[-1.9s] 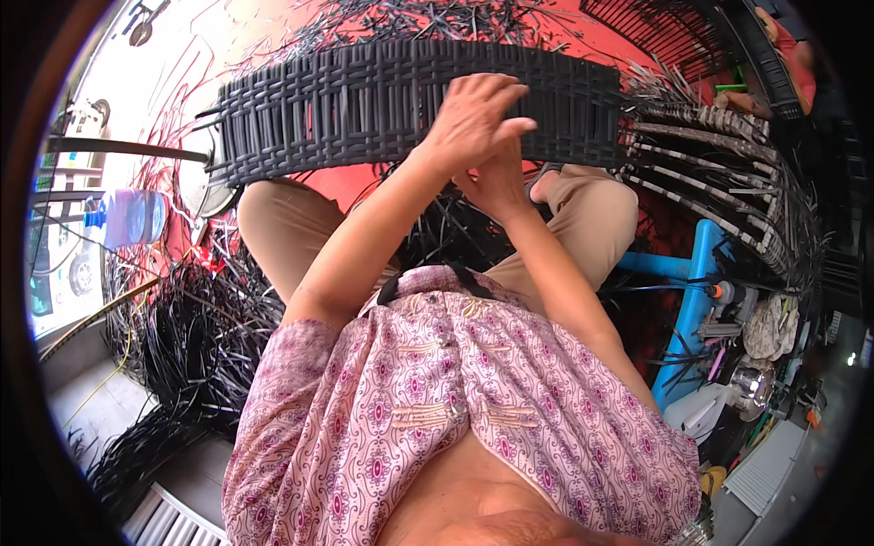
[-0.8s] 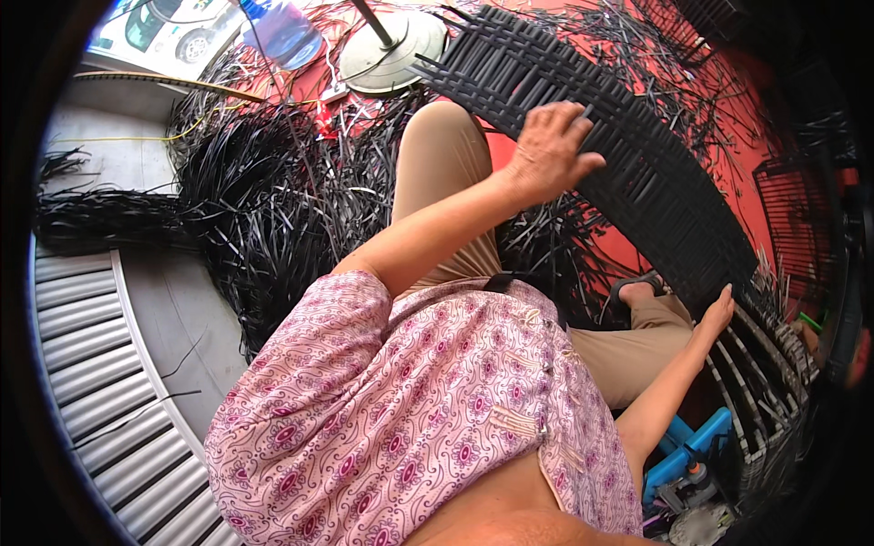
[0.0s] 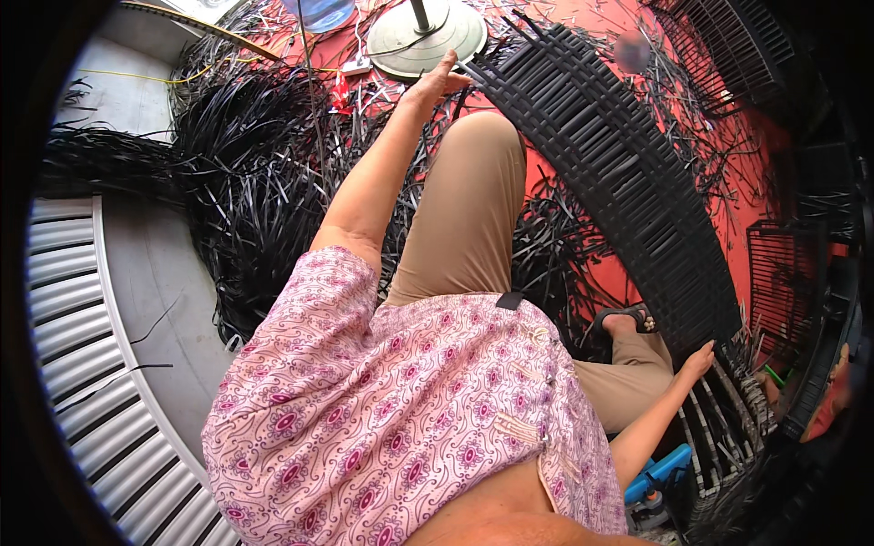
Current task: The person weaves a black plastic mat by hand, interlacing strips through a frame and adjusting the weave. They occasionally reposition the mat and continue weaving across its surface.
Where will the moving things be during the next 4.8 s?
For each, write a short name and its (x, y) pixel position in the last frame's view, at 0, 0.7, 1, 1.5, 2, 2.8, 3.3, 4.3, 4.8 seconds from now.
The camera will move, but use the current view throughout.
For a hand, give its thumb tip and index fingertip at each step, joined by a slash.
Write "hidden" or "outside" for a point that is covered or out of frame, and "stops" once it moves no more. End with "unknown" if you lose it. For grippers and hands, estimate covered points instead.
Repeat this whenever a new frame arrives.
black woven mat on frame: (628, 177) (622, 199) (638, 219) (673, 244) (668, 234) (677, 232) (675, 241) (674, 240) (647, 226)
left hand: (452, 50)/(467, 79) (414, 44)/(440, 44) (431, 31)/(422, 27) (660, 267)/(684, 233) (658, 277)/(682, 250) (664, 271)/(687, 244) (661, 259)/(685, 232) (657, 261)/(683, 230) (615, 258)/(672, 246)
right hand: (713, 338)/(709, 345) (704, 338)/(695, 344) (706, 374)/(708, 379) (594, 400)/(593, 404) (559, 369)/(557, 366) (516, 378)/(516, 378) (569, 409)/(566, 405) (566, 406)/(566, 407) (549, 438)/(546, 435)

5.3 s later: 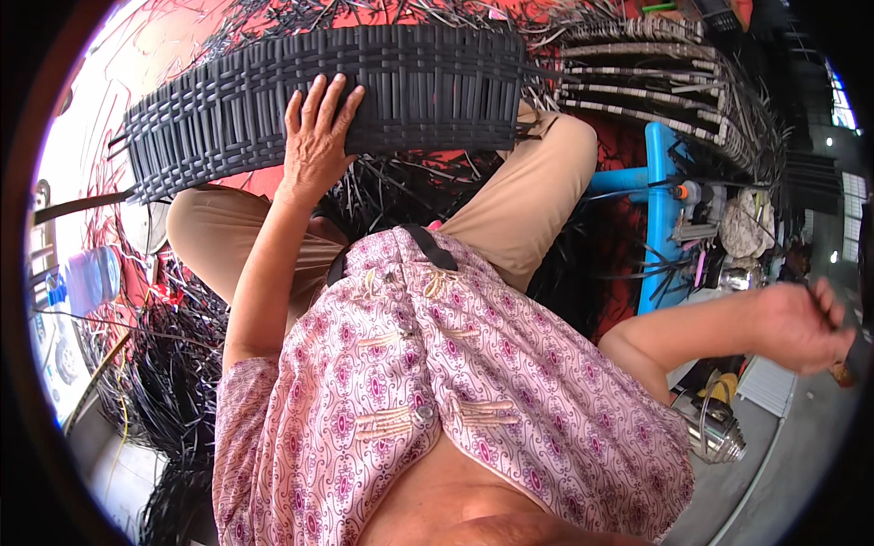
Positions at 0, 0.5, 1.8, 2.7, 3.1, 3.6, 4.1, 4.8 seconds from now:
long black plastic strip: (830, 314) (408, 126) (411, 169) (428, 193) (417, 193) (445, 212) (454, 216) (458, 221)
left hand: (353, 154)/(364, 86) (406, 139)/(407, 119) (361, 129)/(372, 120) (397, 170)/(395, 167) (392, 168)/(391, 157) (394, 169)/(396, 163) (400, 174)/(402, 170) (410, 175)/(411, 169)
right hand: (842, 324)/(837, 303) (425, 136)/(426, 126) (434, 171)/(428, 168) (439, 199)/(424, 190) (437, 197)/(423, 188) (572, 143)/(654, 84) unknown

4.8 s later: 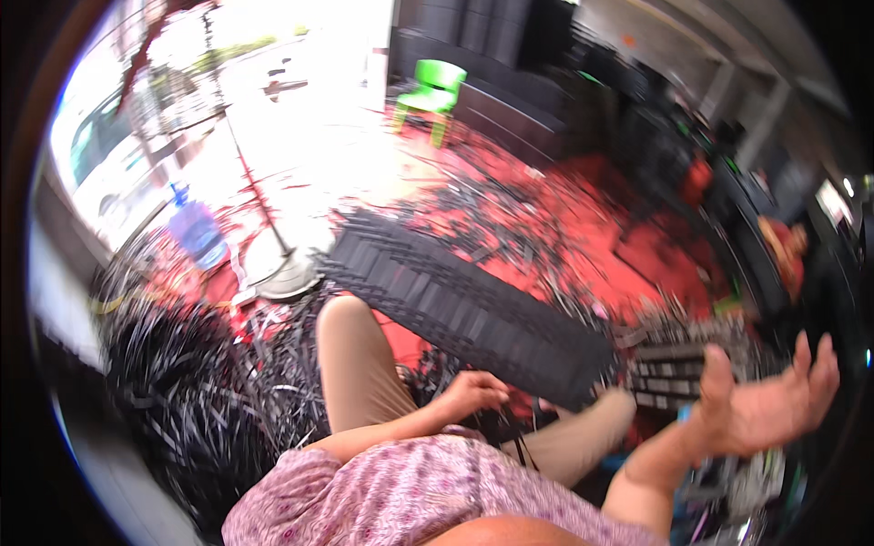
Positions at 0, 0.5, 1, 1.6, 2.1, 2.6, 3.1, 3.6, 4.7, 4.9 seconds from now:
black woven mat on frame: (464, 307) (464, 307) (464, 307) (464, 307) (464, 307) (464, 307) (464, 307) (464, 307) (470, 314) (476, 321)
long black plastic strip: (519, 437) (517, 438) (515, 438) (503, 414) (503, 416) (508, 414) (505, 411) (509, 409) hidden hidden
left hand: (503, 394)/(504, 391) (503, 399)/(503, 398) (499, 399)/(500, 398) (502, 404)/(504, 403) (506, 403)/(506, 402) (506, 407)/(508, 407) (505, 405)/(505, 404) (507, 404)/(508, 404) (529, 347)/(554, 326) (429, 442)/(578, 332)

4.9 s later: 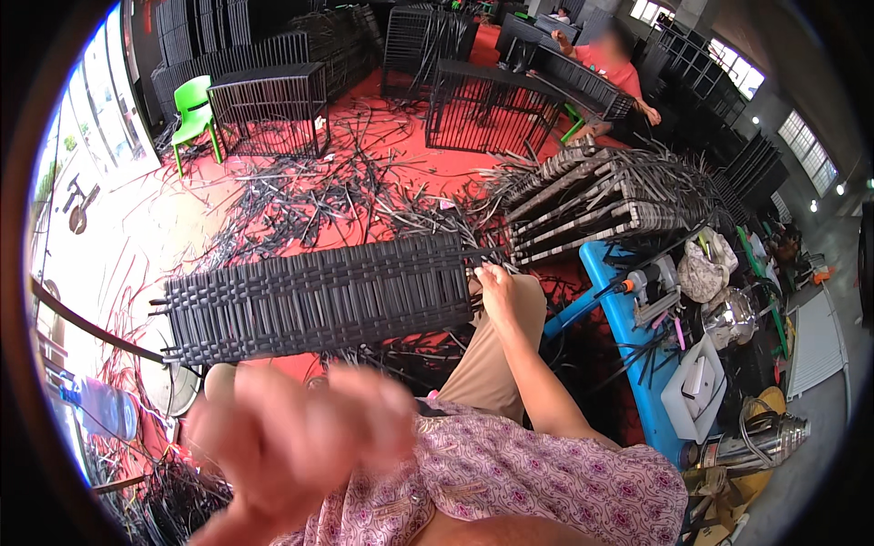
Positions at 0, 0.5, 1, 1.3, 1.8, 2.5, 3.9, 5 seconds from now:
black woven mat on frame: (321, 298) (303, 301) (300, 306) (294, 307) (301, 300) (308, 316) (322, 321) (317, 321)
right hand: (468, 266)/(469, 264) (460, 269)/(457, 271) (458, 271)/(455, 274) (451, 271)/(450, 273) (457, 278)/(453, 278) (459, 304)/(455, 301) (443, 326)/(445, 326) (436, 325)/(442, 328)

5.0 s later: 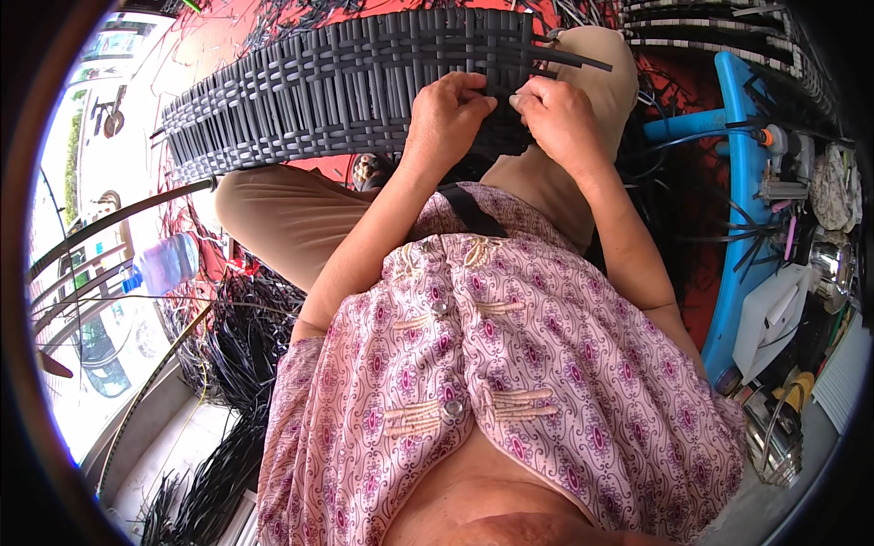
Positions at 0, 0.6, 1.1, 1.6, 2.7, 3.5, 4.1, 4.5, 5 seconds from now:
long black plastic strip: (508, 98) (493, 104) (573, 131) (471, 78) (468, 81) (444, 97) (540, 135) (542, 131) (544, 129)
left hand: (490, 102)/(477, 82) (482, 102)/(471, 92) (440, 98)/(439, 96) (456, 84)/(435, 83) (450, 87)/(436, 82) (433, 93)/(430, 92) (392, 81)/(394, 87) (414, 79)/(401, 85) (403, 84)/(401, 79)
right hand: (516, 96)/(525, 102) (503, 104)/(509, 100) (454, 105)/(452, 94) (471, 70)/(470, 73) (470, 79)/(475, 83) (452, 97)/(458, 87) (424, 84)/(424, 82) (431, 76)/(429, 75) (424, 85)/(431, 89)

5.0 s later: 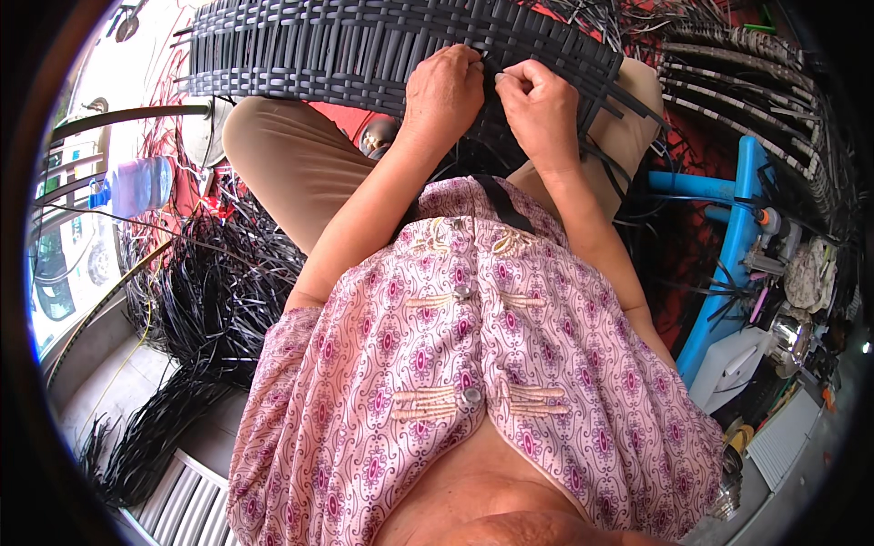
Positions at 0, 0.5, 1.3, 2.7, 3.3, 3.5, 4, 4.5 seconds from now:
long black plastic strip: (598, 156) (598, 153) (585, 150) (588, 147) (578, 150) (580, 150) (588, 151) (591, 150)
left hand: (477, 66)/(473, 61) (473, 67)/(466, 61) (432, 53)/(426, 52) (423, 60)/(417, 62) (381, 40)/(379, 40) (408, 50)/(389, 47) (396, 47)/(393, 41) (395, 49)/(393, 48)
right hand: (502, 76)/(505, 82) (487, 74)/(494, 77) (472, 64)/(469, 58) (440, 72)/(457, 65) (423, 51)/(422, 51) (430, 44)/(430, 48) (422, 49)/(430, 54) (405, 51)/(418, 48)

